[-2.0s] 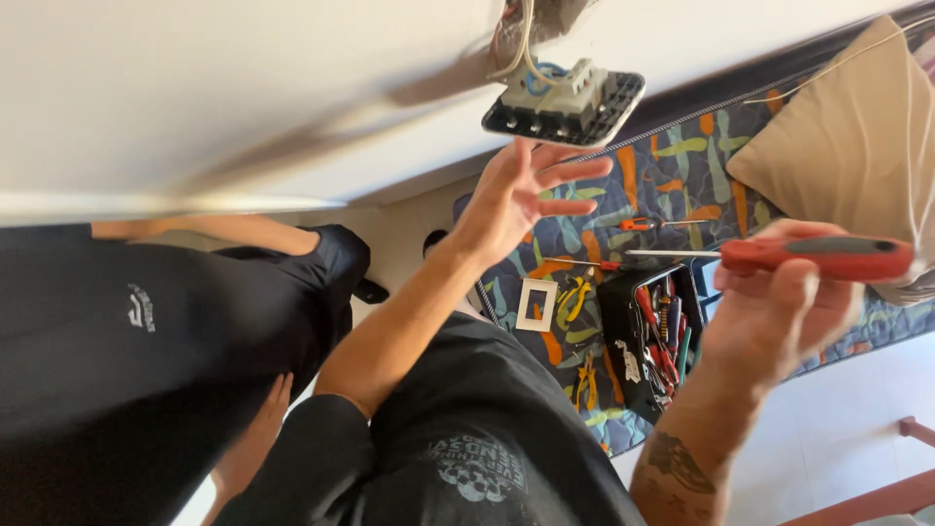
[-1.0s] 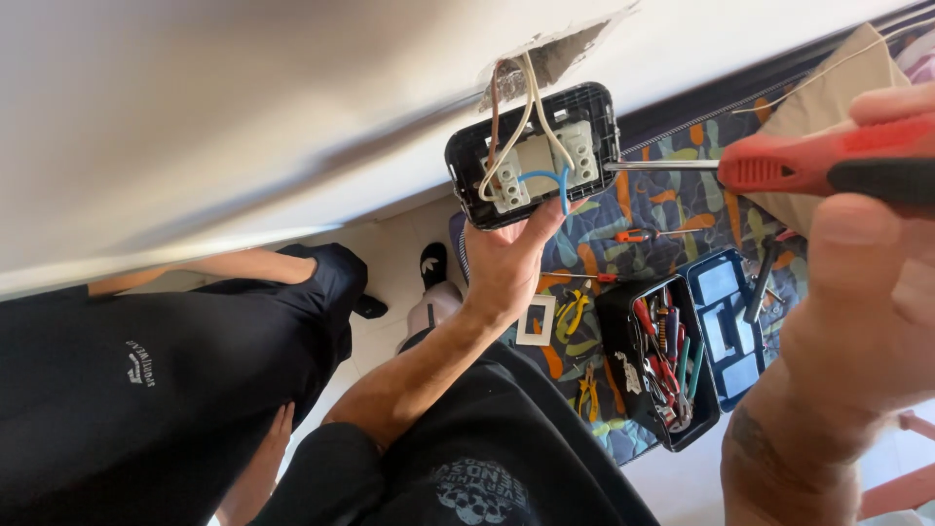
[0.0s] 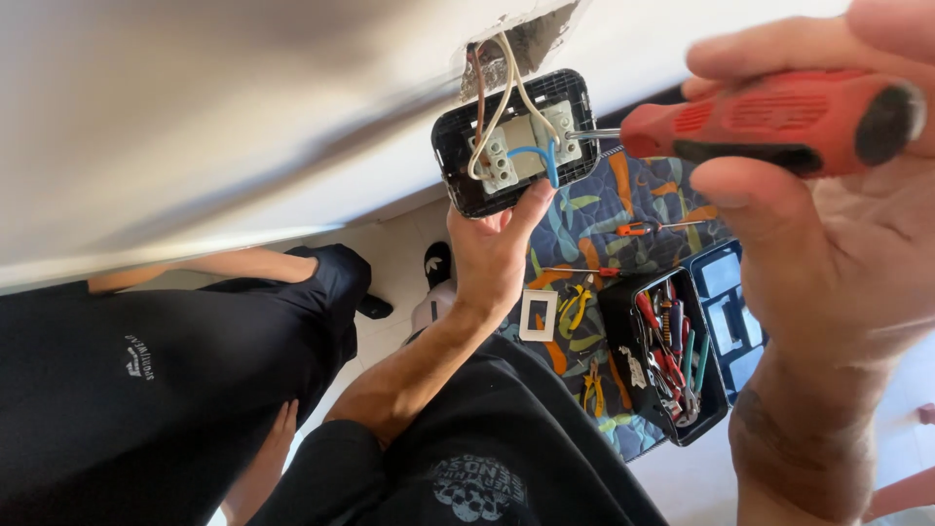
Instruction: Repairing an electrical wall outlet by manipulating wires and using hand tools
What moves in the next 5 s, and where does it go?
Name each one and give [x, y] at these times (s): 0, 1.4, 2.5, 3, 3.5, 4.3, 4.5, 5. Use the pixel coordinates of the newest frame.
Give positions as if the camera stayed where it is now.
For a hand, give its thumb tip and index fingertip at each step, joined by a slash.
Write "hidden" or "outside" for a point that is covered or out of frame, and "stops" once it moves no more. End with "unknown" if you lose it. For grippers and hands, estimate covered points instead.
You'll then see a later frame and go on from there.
wall outlet with black frame: [516, 142] [522, 147] [530, 144] [539, 147] [532, 143] [552, 163] [563, 184] [539, 193]
red and black screwdriver: [723, 127] [644, 119] [714, 107] [697, 102] [724, 112] [662, 200] [662, 211] [649, 218]
left hand: [545, 192]/[533, 161] [546, 188]/[540, 148] [553, 188]/[545, 147] [558, 191]/[552, 153] [553, 188]/[543, 145] [563, 226]/[534, 184] [571, 241]/[530, 182] [532, 263]/[518, 225]
right hand: [657, 189]/[744, 80] [818, 169]/[876, 90] [740, 161]/[764, 94] [698, 138]/[826, 61] [726, 141]/[770, 85] [650, 188]/[649, 182] [653, 200]/[650, 197] [634, 207]/[638, 200]

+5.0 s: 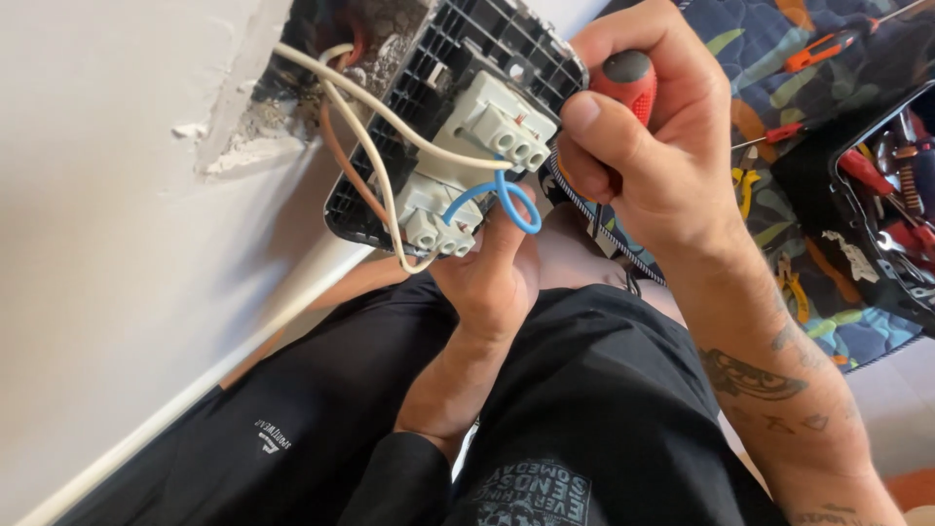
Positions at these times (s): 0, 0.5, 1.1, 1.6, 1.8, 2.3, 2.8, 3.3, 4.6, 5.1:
wall outlet with black frame: [456, 139] [463, 139] [467, 142] [473, 157] [511, 159] [471, 178] [477, 175] [486, 141] [463, 168] [460, 170]
red and black screwdriver: [621, 105] [631, 110] [612, 116] [643, 157] [683, 223] [637, 325] [526, 346] [610, 320] [648, 262] [581, 337]
left hand: [519, 210]/[478, 171] [515, 211]/[487, 178] [534, 202]/[456, 161] [521, 230]/[431, 176] [486, 257]/[497, 198] [437, 229]/[493, 162] [444, 243]/[516, 164] [496, 220]/[482, 154] [546, 222]/[447, 184] [547, 223]/[496, 202]
right hand: [581, 102]/[593, 80] [588, 110]/[600, 84] [583, 108]/[585, 94] [608, 167]/[608, 142] [606, 238]/[646, 181] [545, 290]/[580, 248] [496, 304]/[478, 208] [546, 261]/[566, 199] [575, 210]/[601, 149] [517, 282]/[533, 225]

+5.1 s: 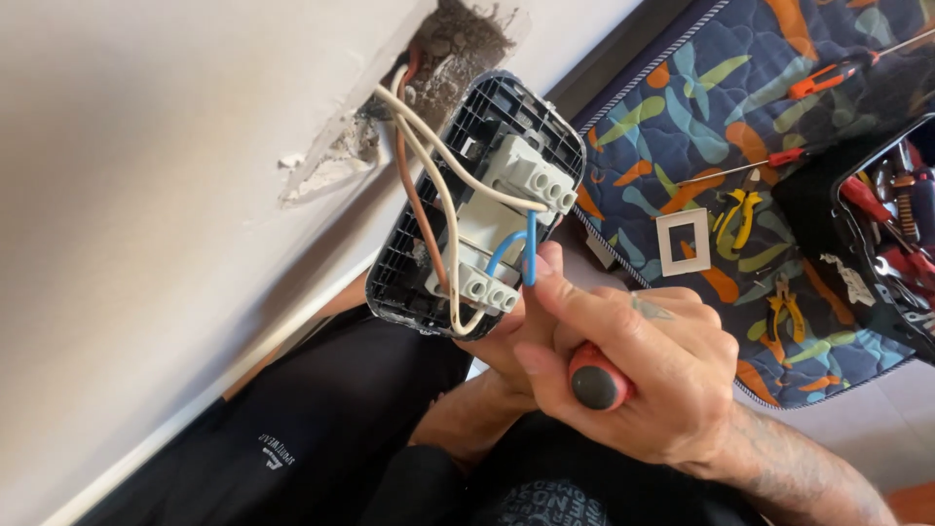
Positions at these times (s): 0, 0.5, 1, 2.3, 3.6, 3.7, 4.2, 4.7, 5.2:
wall outlet with black frame: [478, 207] [494, 198] [498, 194] [492, 196] [488, 212] [490, 209] [491, 201] [489, 191] [486, 184]
red and black screwdriver: [598, 380] [611, 369] [647, 344] [623, 343] [612, 370] [606, 373] [597, 375] outside [826, 426]
left hand: [562, 259]/[512, 237] [579, 274]/[531, 253] [560, 248]/[492, 208] [552, 241]/[465, 206] [548, 220]/[502, 179] [547, 236]/[500, 191] [531, 266]/[494, 215] [535, 251]/[504, 227] [543, 246]/[491, 198]
right hand: [535, 322]/[552, 273] [548, 311]/[563, 274] [572, 309]/[585, 259] [555, 305]/[567, 258] [548, 311]/[559, 255] [546, 317]/[553, 256] [549, 336]/[545, 260] [805, 428]/[849, 331] outside

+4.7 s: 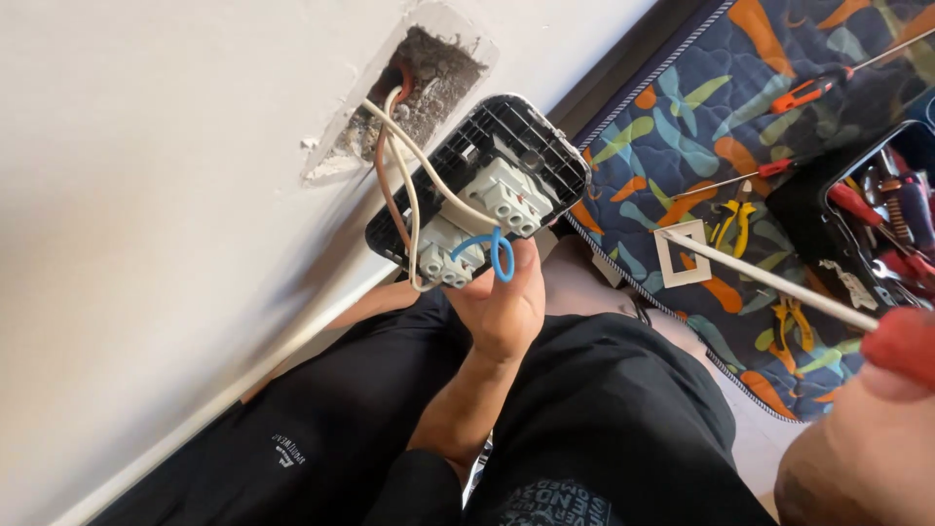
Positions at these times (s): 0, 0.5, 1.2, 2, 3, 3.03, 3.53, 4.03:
wall outlet with black frame: [479, 190] [474, 192] [456, 200] [420, 216] [428, 215] [427, 213] [426, 203] [441, 153]
red and black screwdriver: [869, 327] [758, 347] [739, 347] [663, 236] [533, 256] [529, 256] [605, 145] outside
left hand: [524, 242]/[494, 221] [531, 237]/[482, 195] [517, 239]/[465, 203] [515, 238]/[437, 169] [469, 222]/[415, 170] [470, 221]/[414, 168] [457, 211]/[411, 159] [433, 194]/[381, 148]
right hand: [750, 358]/[778, 274] outside/[906, 326] [802, 519]/[855, 331] [713, 288]/[696, 164] [588, 316]/[618, 253] [580, 313]/[616, 252] [862, 121]/outside outside

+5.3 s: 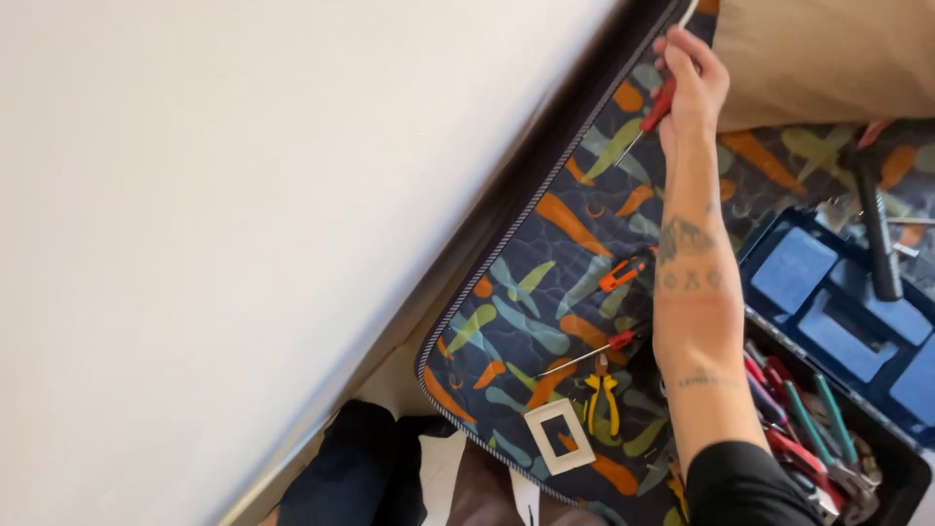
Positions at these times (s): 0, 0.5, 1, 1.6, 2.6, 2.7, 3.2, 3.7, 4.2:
red and black screwdriver: [654, 114] [551, 310] outside outside [629, 476] hidden hidden hidden outside
length of white cable: [687, 15] [585, 148] hidden hidden outside outside outside outside outside
right hand: [672, 41]/[673, 22] [499, 272]/[495, 276] outside outside [616, 437]/[623, 426] [604, 451]/[619, 439] outside outside outside

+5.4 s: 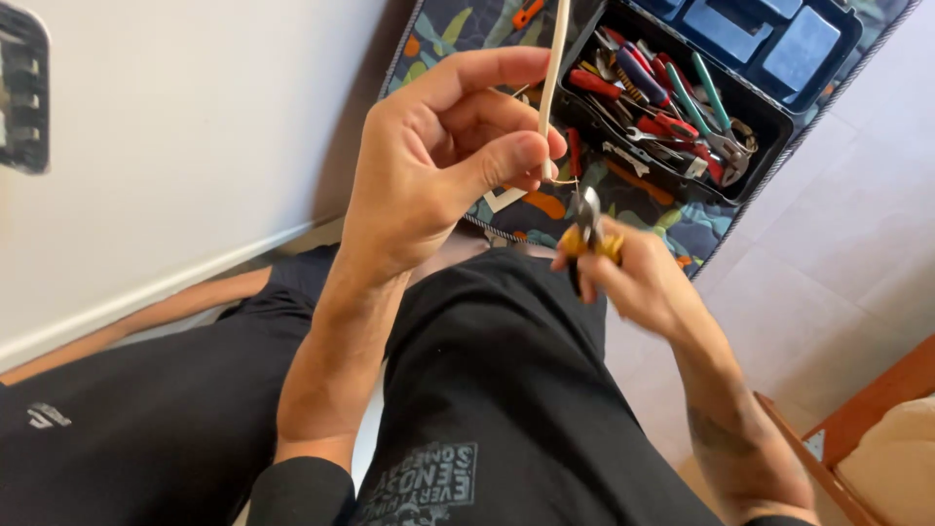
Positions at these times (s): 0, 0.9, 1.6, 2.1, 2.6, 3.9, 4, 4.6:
length of white cable: [554, 76] [525, 102] [514, 108] [504, 105] [481, 75] [588, 111] [587, 103] [582, 84]
yellow-handled pliers: [589, 234] [560, 228] [558, 228] [558, 227] [573, 248] [622, 284] [624, 290] [618, 260]
left hand: [541, 147]/[539, 73] [515, 160]/[502, 96] [511, 157]/[492, 102] [505, 157]/[479, 112] [478, 137]/[481, 121] [480, 261]/[486, 241] [479, 267]/[492, 245] [485, 234]/[476, 236]
right hand: [587, 261]/[566, 251] [547, 254]/[540, 240] [542, 252]/[535, 240] [524, 243]/[553, 235] [533, 257]/[546, 236] [540, 231]/[550, 229] [536, 237]/[550, 235] [530, 227]/[544, 225]

